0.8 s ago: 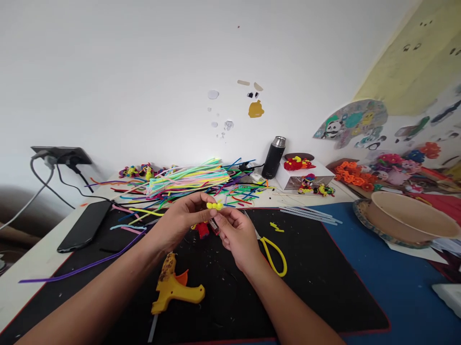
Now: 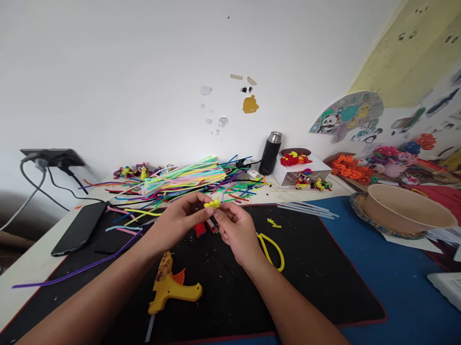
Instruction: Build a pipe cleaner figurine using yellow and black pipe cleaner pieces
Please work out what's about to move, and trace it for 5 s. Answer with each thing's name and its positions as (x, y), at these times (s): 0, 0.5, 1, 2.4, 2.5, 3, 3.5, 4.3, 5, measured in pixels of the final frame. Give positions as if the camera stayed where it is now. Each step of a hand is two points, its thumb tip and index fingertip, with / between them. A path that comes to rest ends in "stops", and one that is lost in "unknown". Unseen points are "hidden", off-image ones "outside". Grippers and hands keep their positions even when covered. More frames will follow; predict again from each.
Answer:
small twisted yellow pipe cleaner piece: (212, 204) (210, 206) (210, 206) (207, 211) (206, 212) (202, 216) (202, 217) (206, 211) (203, 214)
red pipe cleaner figurine with green headdress: (200, 228) (200, 228) (200, 228) (198, 222) (198, 222) (199, 223) (200, 225) (196, 214) (194, 213)
left hand: (216, 208)/(213, 207) (212, 205)/(207, 211) (211, 204)/(207, 212) (189, 214)/(202, 208) (190, 214)/(203, 209) (187, 220)/(201, 209) (194, 225)/(204, 212) (197, 211)/(198, 206) (196, 213)/(198, 206)
right hand: (212, 208)/(214, 212) (211, 212)/(211, 214) (209, 210)/(210, 213) (207, 212)/(210, 215) (206, 213)/(209, 217) (201, 217)/(205, 222) (201, 217)/(205, 222) (205, 212)/(210, 218) (202, 217)/(207, 223)

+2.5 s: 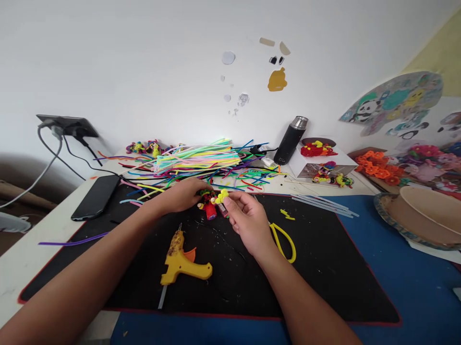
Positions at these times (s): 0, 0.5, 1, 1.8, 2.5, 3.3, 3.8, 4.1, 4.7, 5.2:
red pipe cleaner figurine with green headdress: (208, 204) (210, 205) (211, 208) (210, 197) stops
left hand: (201, 196)/(214, 192) (198, 201)/(212, 192) (206, 207)/(215, 196) (212, 194)/(212, 189) (212, 196)/(212, 188) (212, 200)/(215, 193) (212, 199)/(214, 192) stops
right hand: (222, 197)/(223, 201) (217, 200)/(219, 206) (216, 200)/(218, 205) (221, 196)/(223, 202) (218, 201)/(221, 207) (219, 198)/(224, 206) (218, 199)/(223, 207) stops

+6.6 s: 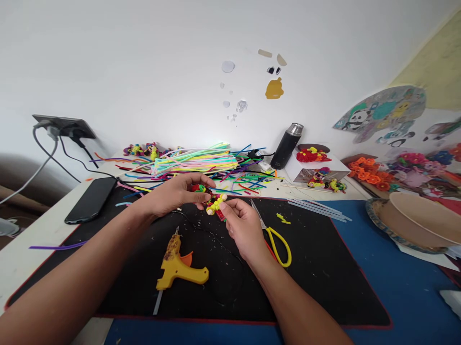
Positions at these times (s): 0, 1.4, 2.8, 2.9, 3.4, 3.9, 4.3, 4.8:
small twisted yellow pipe cleaner piece: (217, 204) (209, 205) (201, 203) (197, 200) (190, 192) (196, 202) (198, 205) (199, 207)
red pipe cleaner figurine with green headdress: (210, 200) (205, 200) (199, 197) (196, 195) (190, 188) (196, 197) (197, 199) (198, 202)
left hand: (214, 199)/(215, 189) (206, 196)/(212, 185) (201, 189)/(207, 178) (198, 187)/(204, 175) (189, 180)/(197, 168) (199, 189)/(205, 176) (200, 191)/(206, 180) (201, 193)/(208, 181)
right hand: (219, 201)/(221, 210) (216, 202)/(216, 206) (210, 206)/(210, 208) (213, 204)/(211, 206) (227, 197)/(229, 211) (212, 207)/(214, 220) (217, 207)/(220, 218) (220, 206)/(225, 221)

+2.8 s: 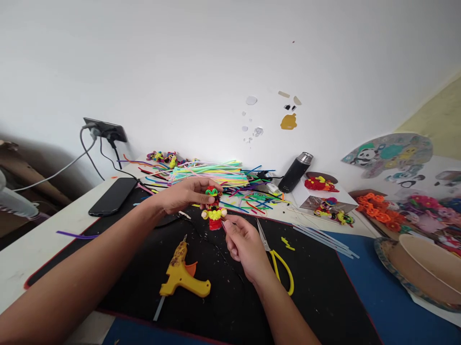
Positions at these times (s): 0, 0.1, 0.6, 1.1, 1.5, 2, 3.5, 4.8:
small twisted yellow pipe cleaner piece: (214, 215) (211, 211) (205, 203) (210, 213) (210, 216) (211, 218) (212, 221) (211, 217)
red pipe cleaner figurine with green headdress: (213, 209) (211, 206) (206, 199) (210, 208) (211, 210) (211, 213) stops
left hand: (217, 202)/(222, 192) (214, 199)/(220, 189) (207, 192)/(214, 182) (215, 201)/(220, 190) (215, 203)/(221, 194) (216, 205)/(222, 195) (219, 209)/(221, 201) (215, 210)/(216, 203)
right hand: (224, 219)/(220, 220) (227, 217)/(221, 219) (239, 212)/(239, 226) (226, 220)/(223, 232) (229, 220)/(230, 231) (232, 220)/(234, 235) (233, 218)/(239, 239) (229, 219)/(232, 239)

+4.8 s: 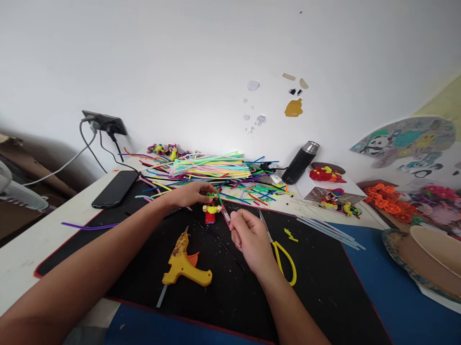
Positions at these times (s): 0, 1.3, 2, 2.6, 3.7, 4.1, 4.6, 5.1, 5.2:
left hand: (216, 202)/(217, 195) (227, 201)/(228, 198) (233, 219)/(234, 220) (205, 178)/(203, 177) (203, 180)/(199, 185) (201, 177)/(200, 181) (201, 179)/(202, 179) (202, 180)/(204, 182) (203, 177)/(203, 183)
right hand: (230, 210)/(233, 230) (228, 212)/(225, 224) (228, 212)/(233, 232) (227, 212)/(225, 214) (230, 201)/(231, 221) (213, 201)/(214, 213) (216, 208)/(216, 221) (216, 216)/(218, 228) (216, 217)/(217, 229)

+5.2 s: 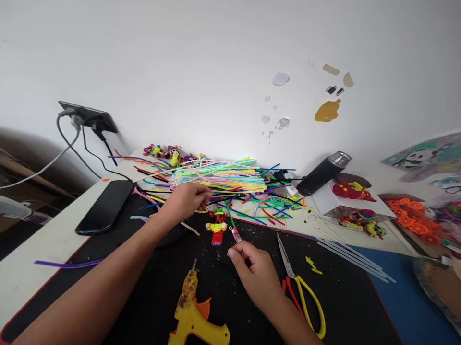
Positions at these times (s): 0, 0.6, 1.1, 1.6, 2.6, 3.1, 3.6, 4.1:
small twisted yellow pipe cleaner piece: (217, 227) (217, 227) (216, 227) (228, 231) (224, 239) stops
left hand: (212, 194)/(212, 199) (216, 205)/(222, 206) (219, 207)/(224, 208) (224, 207)/(225, 206) (231, 203)/(230, 208) stops
right hand: (230, 250)/(231, 263) (229, 250)/(226, 257) (229, 248)/(224, 246) (228, 248)/(224, 245) (225, 253)/(218, 250) stops

